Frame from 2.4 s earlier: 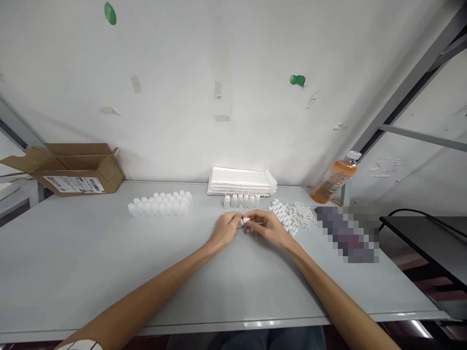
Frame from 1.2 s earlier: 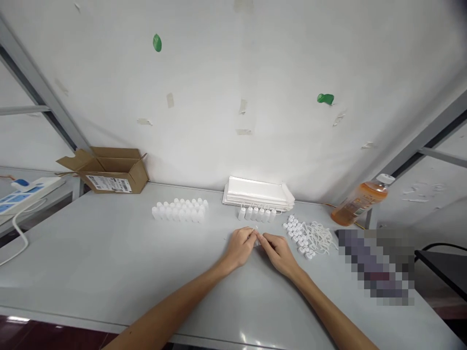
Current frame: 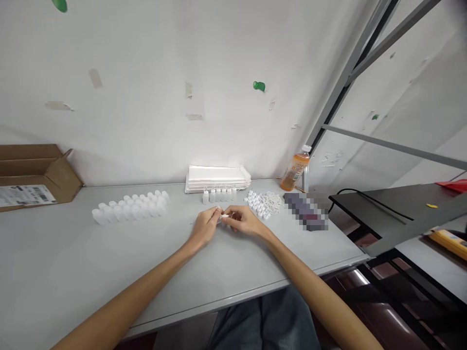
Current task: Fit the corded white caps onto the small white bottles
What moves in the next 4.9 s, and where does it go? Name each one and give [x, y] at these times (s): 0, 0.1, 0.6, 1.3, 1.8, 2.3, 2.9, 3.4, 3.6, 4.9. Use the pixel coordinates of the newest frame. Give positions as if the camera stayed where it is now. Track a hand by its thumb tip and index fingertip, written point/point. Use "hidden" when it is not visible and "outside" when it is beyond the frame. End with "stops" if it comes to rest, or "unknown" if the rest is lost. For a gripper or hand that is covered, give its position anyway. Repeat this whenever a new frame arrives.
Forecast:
left hand: [221, 207]/[222, 220] [222, 209]/[223, 222] [219, 209]/[220, 222] [220, 211]/[218, 222] [219, 210]/[221, 219] [218, 207]/[221, 215] [216, 207]/[222, 209] [217, 208]/[223, 211] [216, 207]/[221, 211] [227, 211]/[227, 216]
right hand: [222, 218]/[225, 223] [223, 218]/[228, 225] [221, 216]/[227, 224] [222, 217]/[229, 225] [222, 216]/[228, 225] [222, 218]/[224, 223] [222, 214]/[224, 221] [221, 213]/[229, 225] [228, 204]/[230, 216] [235, 204]/[233, 203]

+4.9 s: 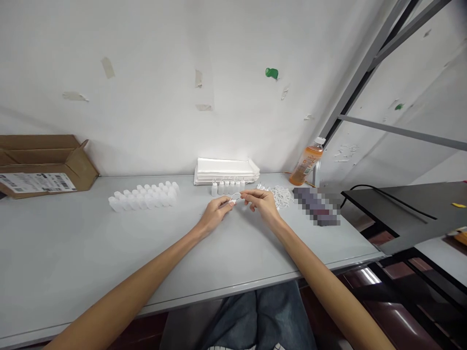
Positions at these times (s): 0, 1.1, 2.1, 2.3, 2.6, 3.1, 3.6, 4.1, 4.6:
small white bottle with corded cap: [230, 203] [230, 203] [229, 205] [229, 205] [234, 200] [226, 196] [209, 190] stops
left hand: [235, 202]/[235, 208] [234, 202]/[234, 209] [235, 203]/[235, 209] [235, 203]/[235, 209] [237, 202]/[237, 208] [229, 200]/[226, 200] [212, 192]/[208, 190] [212, 192]/[209, 189] [213, 192]/[210, 184]
right hand: [243, 195]/[241, 195] [239, 198]/[237, 198] [235, 201]/[233, 203] [235, 201]/[233, 204] [241, 194]/[238, 196] [246, 191]/[243, 189] [245, 194]/[244, 200] [244, 195]/[248, 206] [246, 195]/[251, 206]

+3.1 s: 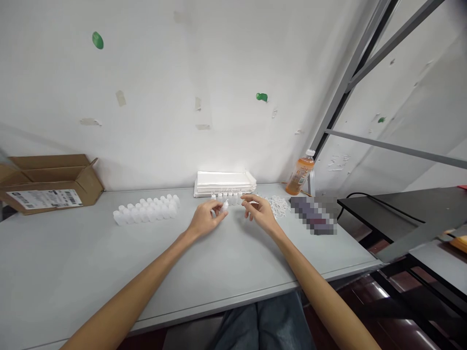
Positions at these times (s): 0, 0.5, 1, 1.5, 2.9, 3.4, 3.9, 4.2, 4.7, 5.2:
small white bottle with corded cap: [224, 207] [208, 202] stops
small white bottle: hidden hidden hidden hidden [201, 216] [217, 221] [217, 220] [219, 221] [214, 221] [210, 221]
thin white cord: hidden hidden hidden hidden hidden hidden hidden [276, 195] [229, 214] [223, 219]
left hand: [227, 212]/[224, 211] [211, 204]/[207, 202] [211, 204]/[208, 201] [212, 204]/[210, 196] [199, 213]/[199, 211] [219, 224]/[221, 219] [221, 222]/[221, 220] [222, 224]/[222, 224] [226, 222]/[222, 225] [224, 220]/[222, 224]
right hand: [243, 202]/[240, 200] [242, 205]/[242, 210] [242, 206]/[246, 217] [243, 206]/[248, 217] [275, 193]/[273, 195] [278, 204]/[276, 203] unknown

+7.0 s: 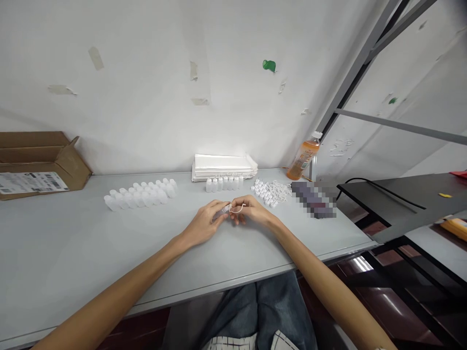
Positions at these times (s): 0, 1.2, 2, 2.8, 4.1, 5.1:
small white bottle: [223, 209] [221, 210] [222, 212] [214, 206] [221, 210] [225, 212]
thin white cord: [237, 210] [231, 209] [229, 208] [225, 208] [224, 208] [229, 209]
left hand: [228, 213]/[235, 206] [226, 211]/[230, 207] [225, 214]/[231, 210] [227, 208]/[224, 210] [223, 210]/[227, 195] [224, 214]/[227, 192]
right hand: [231, 211]/[231, 215] [235, 202]/[227, 206] [230, 205]/[229, 207] [229, 210]/[227, 211] [227, 208]/[223, 206] [229, 210]/[222, 208]

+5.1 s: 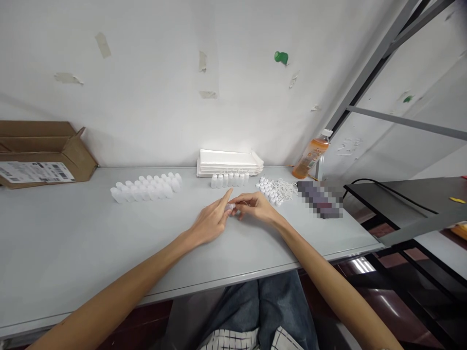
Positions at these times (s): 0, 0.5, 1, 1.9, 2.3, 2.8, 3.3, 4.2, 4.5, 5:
small white bottle: [230, 208] [230, 207] [228, 204] [230, 205] [231, 203] [228, 205] [229, 205] [219, 196] [219, 199] [222, 201]
thin white cord: [234, 205] [233, 205] [239, 200] [240, 202] [245, 206] [242, 214] [235, 206] [229, 192] [231, 202] [223, 211]
small white cap: hidden hidden hidden hidden hidden hidden hidden [266, 185] [265, 187] [245, 201]
left hand: [230, 210]/[233, 188] [228, 212]/[232, 188] [230, 205]/[234, 204] [227, 208]/[239, 199] [227, 206]/[239, 197] [230, 206]/[236, 201] [228, 208]/[238, 204] [221, 196]/[224, 200] [226, 195]/[218, 209] [230, 201]/[230, 198]
right hand: [235, 207]/[228, 204] [232, 207]/[227, 205] [235, 204]/[232, 202] [238, 204]/[238, 202] [239, 202]/[237, 199] [239, 204]/[229, 203] [238, 205]/[230, 204] [269, 184]/[269, 186] [267, 188]/[264, 188] [251, 198]/[248, 199]

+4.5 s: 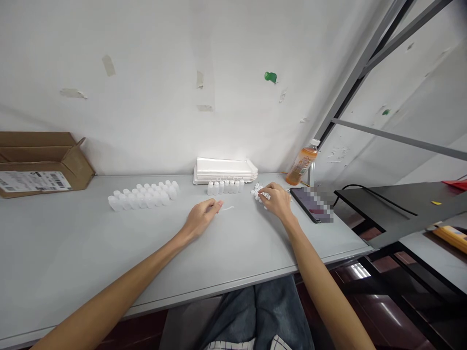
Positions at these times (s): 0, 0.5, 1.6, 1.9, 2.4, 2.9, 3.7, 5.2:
small white bottle: [215, 206] [218, 207] [225, 213] [225, 213] [223, 212] [223, 214] [224, 217] [226, 216]
thin white cord: [227, 208] [219, 217] hidden hidden hidden hidden hidden hidden
small white cap: [260, 193] [240, 207] [229, 211] [228, 211] [227, 210] [227, 212] stops
left hand: [222, 202]/[214, 215] [226, 208]/[226, 204] [226, 217]/[231, 207] [223, 218]/[230, 205] [225, 217]/[230, 208] [226, 217]/[230, 215] [227, 219]/[229, 221] [227, 219]/[227, 222]
right hand: [262, 194]/[259, 194] [246, 204]/[244, 206] [231, 213]/[229, 209] [228, 210]/[228, 215] [228, 212]/[226, 209] [229, 212]/[227, 211] [228, 212]/[232, 221] [229, 213]/[236, 221]

